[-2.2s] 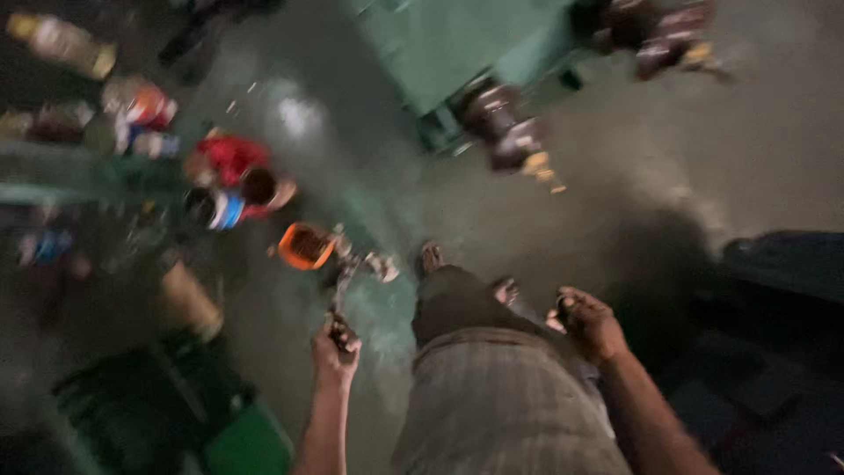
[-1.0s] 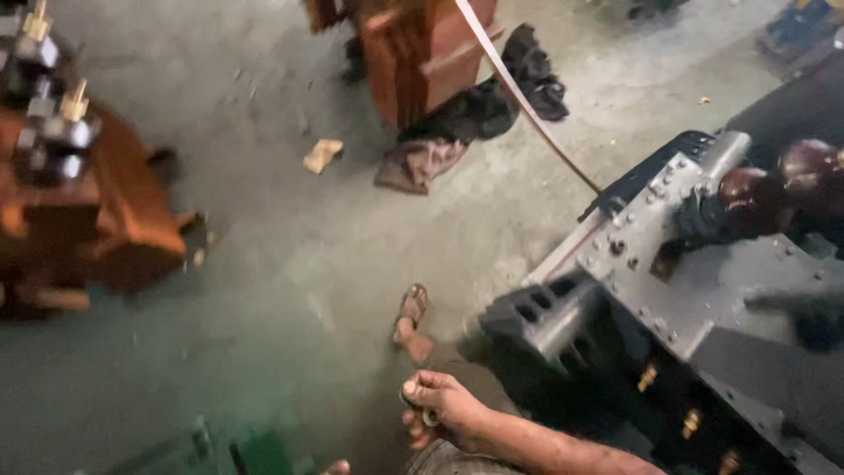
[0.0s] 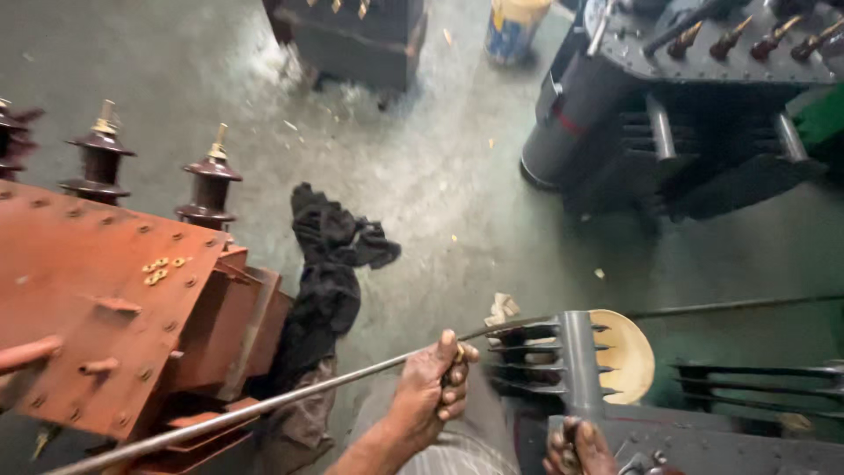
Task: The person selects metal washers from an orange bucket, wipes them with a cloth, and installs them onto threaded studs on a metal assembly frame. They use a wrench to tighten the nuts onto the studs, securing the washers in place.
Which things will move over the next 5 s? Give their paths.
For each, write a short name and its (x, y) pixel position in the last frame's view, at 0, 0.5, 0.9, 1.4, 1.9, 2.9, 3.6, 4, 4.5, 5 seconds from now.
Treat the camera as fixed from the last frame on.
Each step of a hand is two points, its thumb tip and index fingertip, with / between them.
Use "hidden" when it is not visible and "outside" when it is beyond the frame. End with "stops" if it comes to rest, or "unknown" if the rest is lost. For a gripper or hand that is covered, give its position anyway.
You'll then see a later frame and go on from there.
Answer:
stack of metal washers: hidden hidden hidden (399, 53) (370, 22) outside hidden hidden hidden hidden
long thin metal rod: (356, 376) (385, 380) hidden hidden hidden hidden hidden hidden hidden hidden
left hand: (444, 338)/(470, 365) (312, 358)/(335, 349) (332, 253)/(350, 253) (300, 170)/(319, 174) (254, 107)/(272, 110) outside outside outside outside outside
right hand: (573, 418)/(558, 417) (445, 263)/(438, 267) (438, 189)/(436, 200) (402, 46)/(401, 59) outside outside (317, 8)/(319, 7) (316, 2)/outside (312, 5)/(310, 3) (308, 5)/(301, 2)

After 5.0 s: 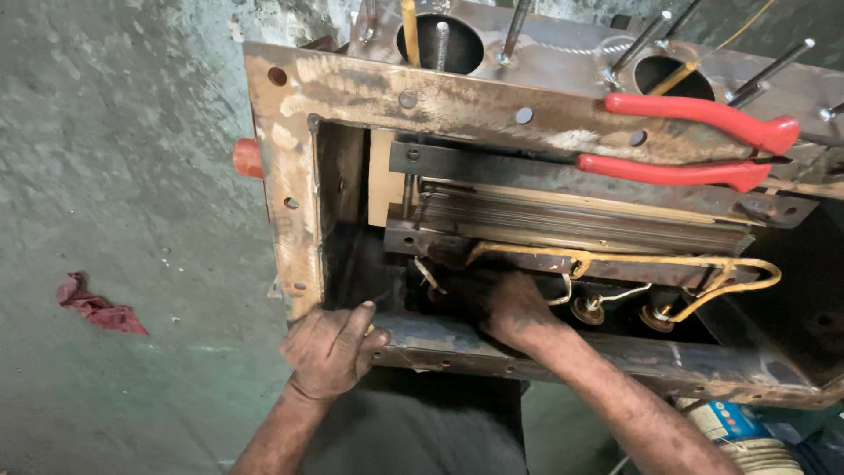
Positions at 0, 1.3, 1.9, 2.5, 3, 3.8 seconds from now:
left hand: (390, 329)/(372, 302) (406, 286)/(440, 308) (450, 271)/(461, 259) (448, 280)/(449, 272) (459, 281)/(460, 276) (458, 278)/(461, 273)
right hand: (479, 312)/(450, 283) (429, 358)/(436, 339) (494, 275)/(490, 263) (481, 272)/(475, 258) (499, 280)/(492, 259) (491, 270)/(489, 255)

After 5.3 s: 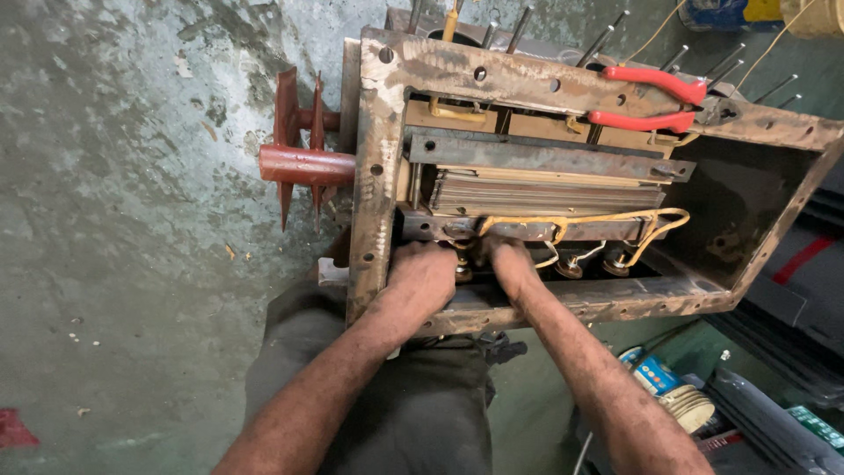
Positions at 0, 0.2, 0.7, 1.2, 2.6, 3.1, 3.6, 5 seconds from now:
handful of brass nuts: hidden hidden hidden hidden hidden (438, 262) (486, 264) hidden
left hand: (442, 273)/(441, 269) (442, 275)/(440, 270) (442, 278)/(440, 274) (438, 276)/(437, 271) (429, 276)/(428, 268) (447, 221)/(473, 243) (455, 230)/(503, 236) (447, 269)/(446, 254)
right hand: (488, 247)/(479, 257) (488, 245)/(478, 251) (472, 260)/(477, 256) (461, 258)/(477, 252) (452, 257)/(469, 237) (480, 263)/(493, 256) (478, 299)/(487, 272) (500, 283)/(485, 271)

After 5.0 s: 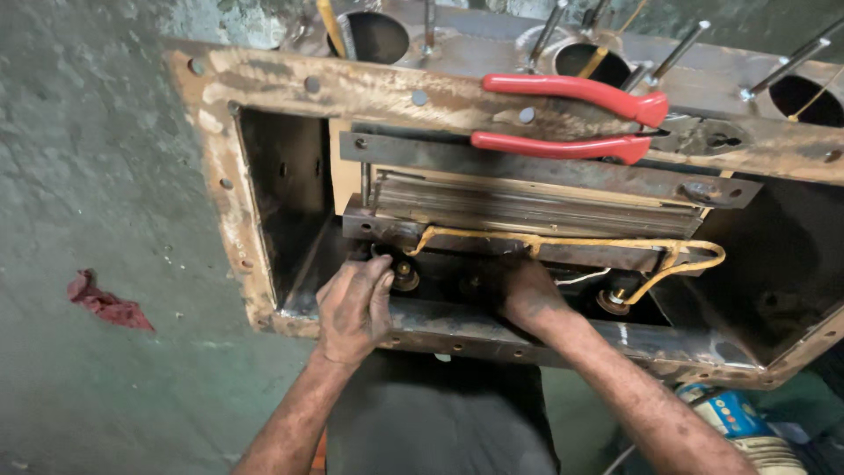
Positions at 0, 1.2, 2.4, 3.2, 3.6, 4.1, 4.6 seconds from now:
left hand: (390, 273)/(385, 258) (383, 248)/(458, 248) (452, 269)/(435, 268) (464, 271)/(444, 243) (463, 272)/(444, 246) (463, 272)/(442, 265) (461, 272)/(441, 260)
right hand: (491, 287)/(477, 272) (457, 310)/(460, 283) (508, 238)/(506, 228) (519, 248)/(514, 241) (528, 247)/(517, 242) (525, 253)/(519, 241) (508, 247)/(517, 241)

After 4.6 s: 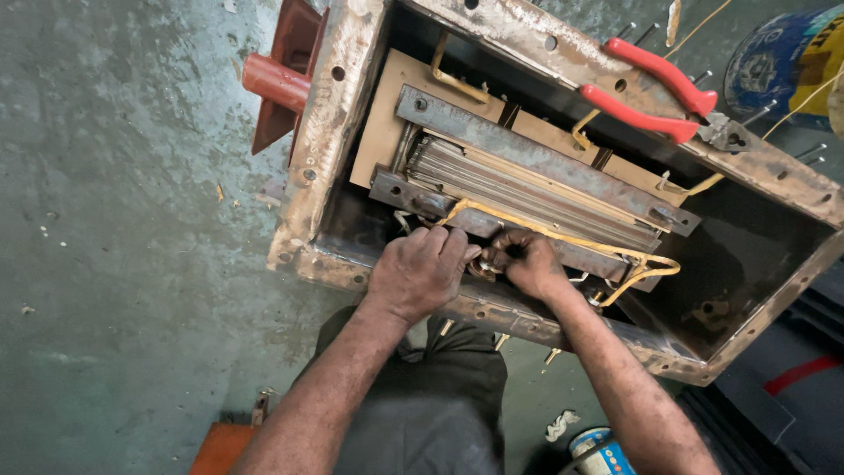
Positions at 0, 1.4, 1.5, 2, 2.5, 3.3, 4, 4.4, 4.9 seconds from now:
left hand: (474, 253)/(459, 237) (461, 250)/(444, 246) (457, 251)/(444, 244) (447, 250)/(441, 236) (452, 248)/(436, 242) (443, 254)/(441, 241) (462, 250)/(443, 246) stops
right hand: (488, 257)/(497, 252) (482, 254)/(488, 255) (478, 255)/(487, 256) (476, 257)/(478, 253) (475, 250)/(480, 253) (490, 246)/(484, 242) (475, 259)/(473, 252) (470, 255)/(473, 245) (470, 256)/(479, 249)

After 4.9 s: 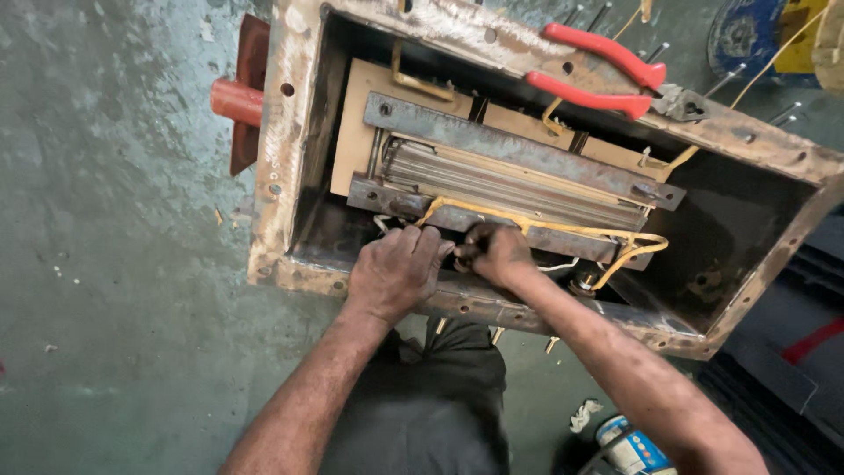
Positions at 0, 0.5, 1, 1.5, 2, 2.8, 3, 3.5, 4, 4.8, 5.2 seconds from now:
stack of metal washers: hidden hidden hidden hidden hidden hidden hidden (496, 291) (485, 326) (457, 294) (471, 276)
handful of brass nuts: hidden hidden hidden hidden hidden hidden hidden (518, 270) (497, 289) (463, 269) (478, 253)
left hand: (448, 248)/(429, 246) (448, 247)/(428, 249) (450, 249)/(430, 249) (448, 249)/(427, 248) (425, 244)/(410, 235) (380, 229)/(375, 227) (413, 244)/(438, 251) (469, 233)/(532, 234) (451, 264)/(512, 253) (428, 255)/(466, 246) (440, 234)/(483, 225)
right hand: (464, 253)/(472, 245) (463, 250)/(470, 238) (469, 255)/(473, 245) (478, 257)/(467, 250) (446, 260)/(458, 245) (427, 262)/(433, 247) (477, 249)/(475, 243) (526, 305)/(550, 273) (503, 325)/(500, 310) (526, 282)/(516, 272) (537, 293)/(519, 279)

